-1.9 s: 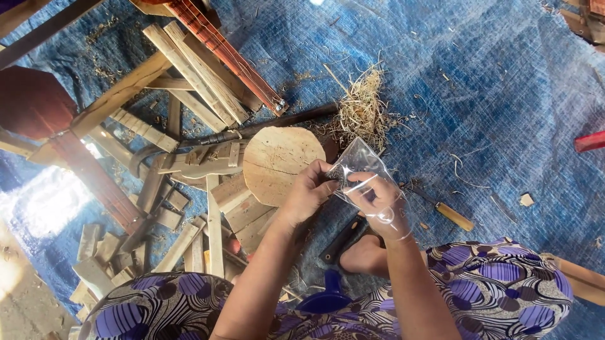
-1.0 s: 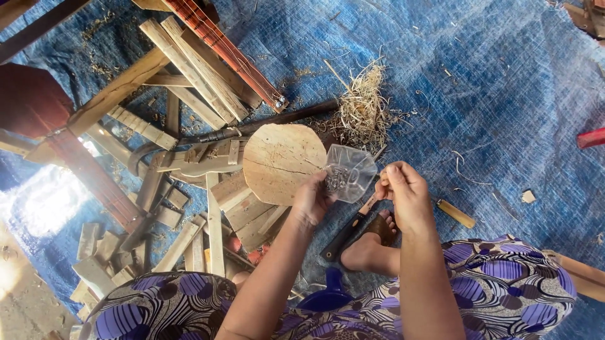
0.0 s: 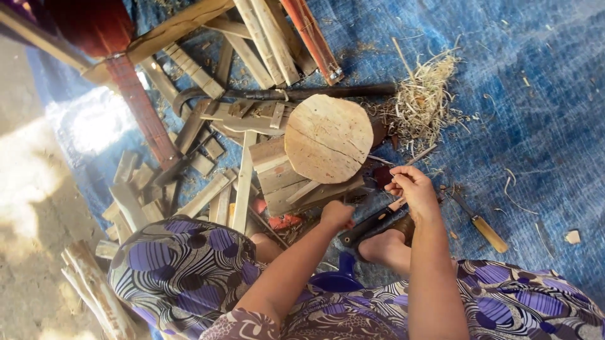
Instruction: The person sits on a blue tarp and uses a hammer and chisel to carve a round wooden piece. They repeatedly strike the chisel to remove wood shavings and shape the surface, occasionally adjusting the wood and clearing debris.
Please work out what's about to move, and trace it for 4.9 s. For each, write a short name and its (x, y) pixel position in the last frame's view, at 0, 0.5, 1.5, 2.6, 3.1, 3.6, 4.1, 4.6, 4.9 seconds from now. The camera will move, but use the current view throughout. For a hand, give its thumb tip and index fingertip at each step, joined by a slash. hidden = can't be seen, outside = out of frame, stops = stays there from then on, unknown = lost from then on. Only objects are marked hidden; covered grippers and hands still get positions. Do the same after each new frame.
claw hammer with black and orange handle: (386, 212) (386, 212) (386, 212) (385, 204) (394, 192) (358, 198) stops
left hand: (348, 206)/(349, 215) (303, 172)/(305, 168) (331, 170)/(329, 171) (334, 165)/(329, 166) (332, 167)/(328, 168) (332, 164)/(329, 166) (331, 165)/(328, 167) (332, 167)/(330, 168) (327, 173)/(322, 166)
right hand: (396, 174)/(393, 171) (342, 170)/(342, 161) (337, 167)/(337, 152) (388, 193)/(422, 180) (401, 184)/(402, 178) (356, 193)/(363, 181) stops

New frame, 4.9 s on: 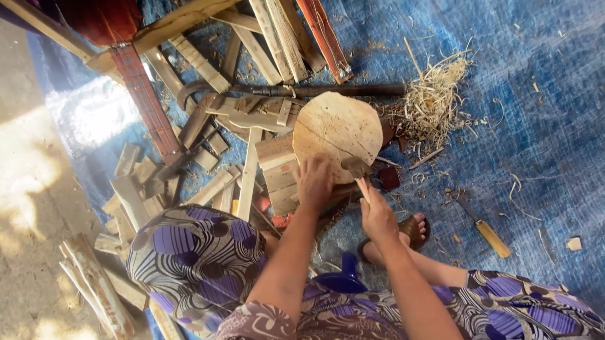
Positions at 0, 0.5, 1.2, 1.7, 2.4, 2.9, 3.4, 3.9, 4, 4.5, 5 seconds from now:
round cracked wooden piece: (337, 138) (340, 136) (343, 133) (343, 135) (341, 135) (343, 138) (342, 134) (347, 129) (350, 126) (342, 137) (342, 140)
claw hammer with black and orange handle: (372, 207) (367, 207) (368, 206) (377, 203) (370, 205) (370, 205) (365, 204) (371, 206) (371, 205) (398, 217) (396, 209)
left hand: (333, 176)/(328, 169) (330, 183)/(327, 162) (334, 181)/(329, 161) (332, 180)/(329, 161) (340, 176)/(339, 167) (337, 176)/(336, 162) (331, 174)/(326, 155) (334, 174)/(328, 153) (335, 173)/(330, 152) (315, 131)/(294, 119) (309, 134)/(306, 136)
right hand: (363, 199)/(369, 186) (358, 200)/(362, 188) (354, 199)/(359, 188) (366, 191)/(372, 183) (359, 191)/(368, 188) (356, 192)/(365, 188) (352, 193)/(359, 190) (358, 193)/(368, 191) (360, 192)/(370, 190) (391, 194)/(394, 196) (390, 187)/(390, 187)

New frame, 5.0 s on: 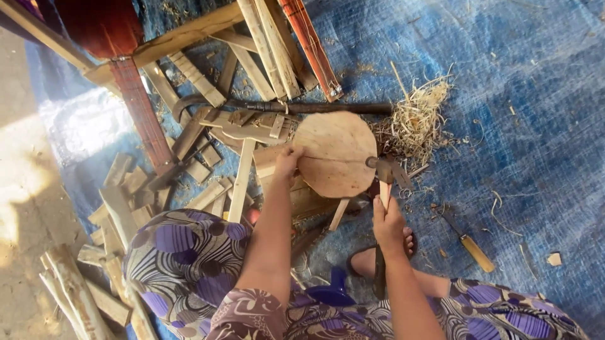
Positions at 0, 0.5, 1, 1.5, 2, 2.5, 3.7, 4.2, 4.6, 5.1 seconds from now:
round cracked wooden piece: (335, 154) (312, 148) (315, 148) (313, 147) (312, 148) (314, 146) (315, 139) stops
claw hammer with black and orange handle: (384, 219) (364, 210) (363, 209) (357, 211) (364, 207) (430, 203) (330, 137) (341, 118) (352, 111) (359, 120)
left hand: (303, 147)/(300, 149) (289, 165)/(277, 163) (292, 166)/(278, 162) (290, 165)/(276, 161) (288, 168)/(276, 164) (288, 161)/(275, 157) (332, 181)/(308, 142) (334, 184)/(307, 146) stops
right hand: (378, 199)/(379, 200) (358, 198)/(363, 179) (356, 198)/(359, 178) (348, 200)/(351, 181) (355, 202)/(361, 185) (408, 211)/(398, 188) (315, 134)/(327, 146) (322, 113)/(334, 128) (334, 99)/(343, 117) (344, 107)/(347, 120)

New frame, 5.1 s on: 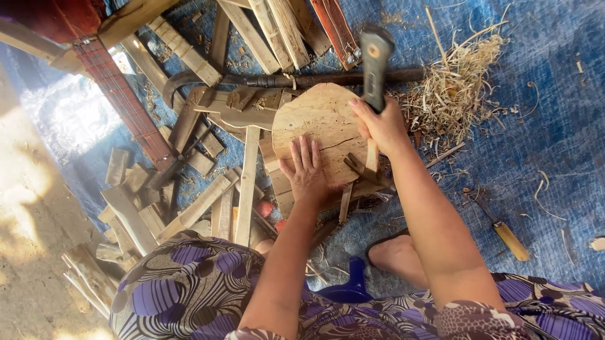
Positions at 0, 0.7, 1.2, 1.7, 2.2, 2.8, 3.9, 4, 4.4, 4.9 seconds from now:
claw hammer with black and orange handle: (373, 115) (429, 201) (413, 240) (396, 250) (385, 219) (383, 219) (441, 208) (430, 205) (395, 175) (349, 154)
left hand: (347, 185)/(313, 141) (337, 175)/(313, 140) (327, 180)/(318, 143) (323, 172)/(321, 143) (339, 188)/(319, 143) (343, 178)/(323, 145) (344, 176)/(323, 146) (350, 181)/(324, 146) (348, 180)/(324, 146) (354, 182)/(326, 146)
right hand: (354, 101)/(358, 116) (428, 190)/(423, 189) (418, 214)/(400, 213) (383, 248)/(400, 217) (377, 208)/(379, 209) (369, 209)/(376, 213) (448, 229)/(427, 183) (415, 217)/(416, 184) (376, 159)/(378, 169) (319, 144)/(334, 147)

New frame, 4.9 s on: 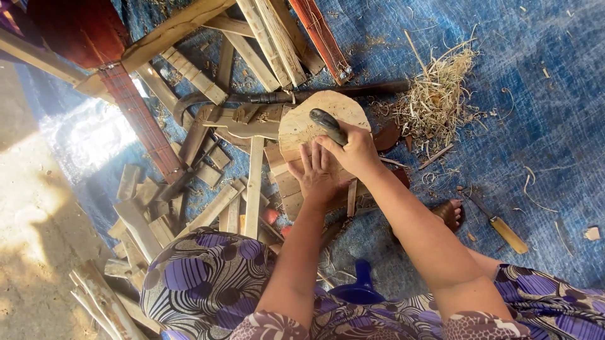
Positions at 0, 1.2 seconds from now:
claw hammer with black and orange handle: (345, 144) (350, 108)
right hand: (318, 136)/(331, 138) (326, 92)/(337, 99)

